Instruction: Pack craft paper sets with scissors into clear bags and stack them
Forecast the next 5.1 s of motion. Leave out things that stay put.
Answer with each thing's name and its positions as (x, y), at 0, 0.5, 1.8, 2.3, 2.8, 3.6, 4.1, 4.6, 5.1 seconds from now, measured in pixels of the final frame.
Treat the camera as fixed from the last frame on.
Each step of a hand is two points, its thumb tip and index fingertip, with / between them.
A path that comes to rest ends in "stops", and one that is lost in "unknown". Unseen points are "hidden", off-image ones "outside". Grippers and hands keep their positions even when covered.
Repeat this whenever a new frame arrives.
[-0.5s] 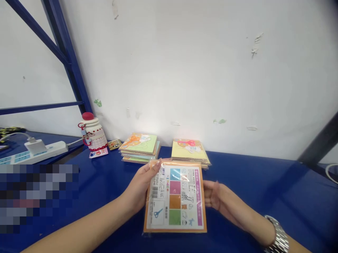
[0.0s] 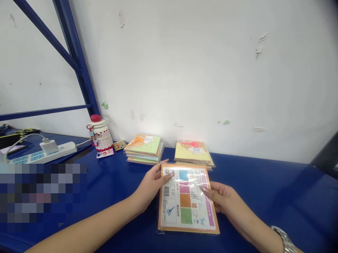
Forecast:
stack of colored craft paper with magenta top sheet: (187, 197) (195, 182) (195, 181) (193, 184) (192, 187) (182, 181) (172, 172) (190, 202) (187, 180)
orange cardboard sleeve with rabbit picture: (187, 197) (195, 182) (195, 181) (193, 184) (192, 187) (182, 181) (172, 172) (202, 214) (191, 177)
clear plastic bag: (186, 197) (191, 182) (191, 181) (190, 184) (190, 187) (193, 183) (210, 188) (230, 195) (254, 202)
left hand: (173, 173)/(169, 160) (167, 167)/(164, 154) (172, 173)/(169, 166) (178, 180)/(178, 171) (180, 185)/(180, 171) (168, 167)/(174, 166) (167, 165)/(170, 162) (179, 217)/(198, 206) (174, 194)/(182, 177)
right hand: (202, 186)/(195, 188) (212, 175)/(203, 174) (214, 175)/(205, 172) (213, 178)/(204, 172) (212, 180)/(203, 175) (214, 175)/(205, 175) unknown

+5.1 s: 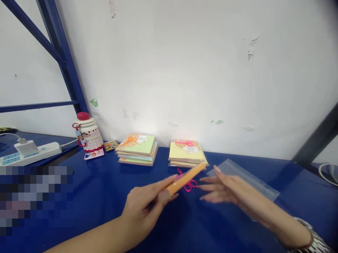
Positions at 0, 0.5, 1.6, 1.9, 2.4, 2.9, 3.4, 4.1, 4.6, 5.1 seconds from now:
stack of colored craft paper with magenta top sheet: (182, 181) (185, 199) (179, 190) (181, 191) (179, 189) (179, 190) (182, 191) stops
orange cardboard sleeve with rabbit picture: (186, 179) (199, 203) (230, 159) (235, 156) (229, 161) (217, 174) (200, 198) (199, 200) (201, 199) (198, 200)
left hand: (168, 197)/(176, 179) (172, 188)/(171, 164) (175, 198)/(176, 188) (175, 197)/(176, 189) (175, 189)/(176, 186) (175, 196)/(174, 182) (177, 204)/(174, 183) (185, 217)/(184, 184) (188, 216)/(188, 184) (186, 211)/(185, 180)
right hand: (214, 170)/(202, 180) (203, 182)/(195, 176) (246, 155)/(240, 150) (251, 150)/(250, 145) (253, 148)/(246, 146) (240, 156)/(227, 154) (212, 185)/(209, 159) (203, 195)/(213, 168) (201, 195)/(218, 164) (205, 193)/(206, 171)

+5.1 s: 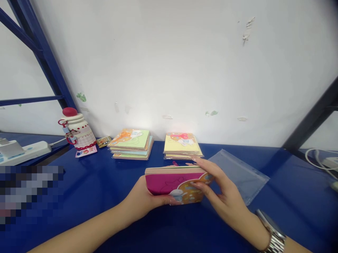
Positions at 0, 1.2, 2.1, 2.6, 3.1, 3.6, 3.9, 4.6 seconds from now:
stack of colored craft paper with magenta top sheet: (177, 183) (162, 167) (151, 157) (152, 158) (128, 139) (149, 153) (160, 164) (207, 144)
orange cardboard sleeve with rabbit picture: (191, 190) (175, 167) (165, 154) (166, 156) (148, 132) (163, 147) (172, 159) (207, 144)
clear plastic bag: (239, 176) (234, 178) (233, 178) (236, 176) (251, 141) (193, 191) (173, 202) (173, 202)
left hand: (179, 201)/(179, 171) (166, 171)/(162, 158) (156, 162)/(151, 150) (157, 163)/(152, 152) (141, 145)/(129, 131) (149, 155)/(145, 144) (161, 164)/(159, 154) (166, 179)/(161, 155)
right hand: (198, 182)/(198, 161) (201, 169)/(216, 155) (196, 176)/(209, 156) (208, 170)/(209, 159) (298, 127)/(313, 109) (207, 153)/(216, 135) (190, 180)/(191, 158) (213, 157)/(208, 150)

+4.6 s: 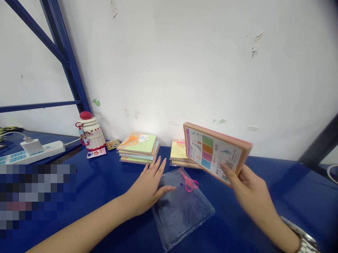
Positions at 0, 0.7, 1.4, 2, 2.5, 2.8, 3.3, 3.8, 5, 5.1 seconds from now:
stack of colored craft paper with magenta top sheet: (215, 153) (235, 151) (235, 153) (231, 154) (228, 156) (237, 151) (206, 169) (197, 175) (197, 185) (200, 182)
orange cardboard sleeve with rabbit picture: (215, 153) (235, 151) (235, 153) (231, 154) (228, 156) (237, 151) (206, 169) (197, 175) (197, 185) (200, 182)
clear plastic bag: (182, 206) (183, 215) (180, 215) (180, 216) (179, 196) (170, 181) (160, 160) (159, 178) (155, 154) (155, 156)
left hand: (173, 186)/(168, 161) (177, 210)/(172, 173) (169, 185)/(175, 169) (177, 197)/(175, 167) (163, 170)/(164, 156) (153, 160)/(154, 150) (150, 153)/(153, 147) (164, 164)/(171, 163) (154, 153)/(164, 153) (155, 156)/(164, 155)
right hand: (222, 166)/(216, 159) (242, 157)/(241, 148) (244, 160)/(242, 149) (241, 164)/(239, 151) (240, 163)/(236, 153) (247, 161)/(246, 150) (219, 170)/(212, 163) (211, 173)/(203, 169) (206, 178)/(197, 182) (207, 176)/(200, 178)

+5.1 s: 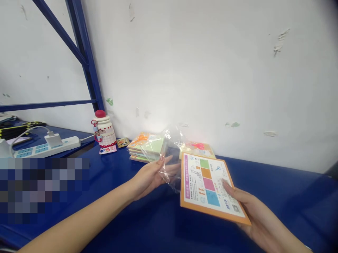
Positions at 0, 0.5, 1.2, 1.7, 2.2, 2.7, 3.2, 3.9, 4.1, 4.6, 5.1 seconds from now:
stack of colored craft paper with magenta top sheet: (211, 187) (214, 181) (216, 175) (209, 175) (204, 175) (205, 182) (202, 178) (195, 183) (191, 179) (192, 183) (191, 180)
orange cardboard sleeve with rabbit picture: (211, 187) (214, 181) (216, 175) (209, 175) (204, 175) (205, 182) (202, 178) (195, 183) (191, 179) (192, 183) (191, 180)
clear plastic bag: (169, 156) (167, 159) (167, 155) (165, 151) (164, 149) (167, 147) (166, 146) (163, 147) (166, 149) (172, 160) (184, 173)
left hand: (166, 156)/(174, 156) (170, 160)/(180, 165) (168, 161)/(187, 168) (177, 170)/(187, 163) (181, 177)/(186, 164) (177, 173)/(182, 161) (179, 176)/(186, 168) (174, 164)/(180, 155) (178, 171)/(182, 162) (179, 171)/(181, 163) (180, 176)/(183, 166)
right hand: (220, 181)/(211, 183) (221, 178)/(214, 178) (227, 174)/(221, 171) (222, 175)/(214, 171) (218, 180)/(206, 175) (209, 200)/(229, 234) (208, 192)/(221, 226) (203, 196)/(213, 232) (200, 194)/(206, 226) (201, 196)/(210, 232) (197, 220)/(193, 223)

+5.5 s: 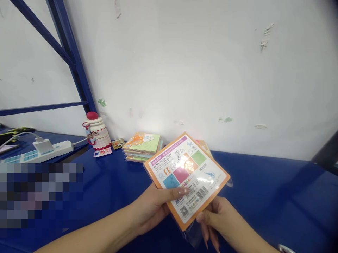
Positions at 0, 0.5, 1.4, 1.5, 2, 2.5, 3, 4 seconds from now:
stack of colored craft paper with magenta top sheet: (186, 178) (184, 177) (161, 155) (162, 156) (166, 160) (167, 162) (165, 159) (162, 154)
orange cardboard sleeve with rabbit picture: (186, 178) (184, 177) (161, 155) (162, 156) (166, 160) (167, 162) (165, 159) (162, 154)
clear plastic bag: (188, 182) (188, 185) (165, 161) (165, 162) (168, 167) (168, 168) (167, 165) (164, 161)
small pink scissors: hidden hidden (194, 182) (194, 182) (195, 183) (195, 181) (198, 175) (185, 193)
left hand: (187, 190)/(190, 175) (183, 185)/(184, 168) (162, 160)/(163, 150) (163, 160)/(164, 151) (167, 166)/(168, 155) (167, 167)/(169, 156) (165, 164)/(166, 153) (161, 160)/(164, 150)
right hand: (191, 215)/(188, 211) (197, 202)/(197, 209) (188, 183)/(207, 188) (188, 182)/(207, 188) (190, 182)/(205, 186) (191, 184)/(195, 175) (196, 175)/(201, 180) (183, 186)/(195, 198)

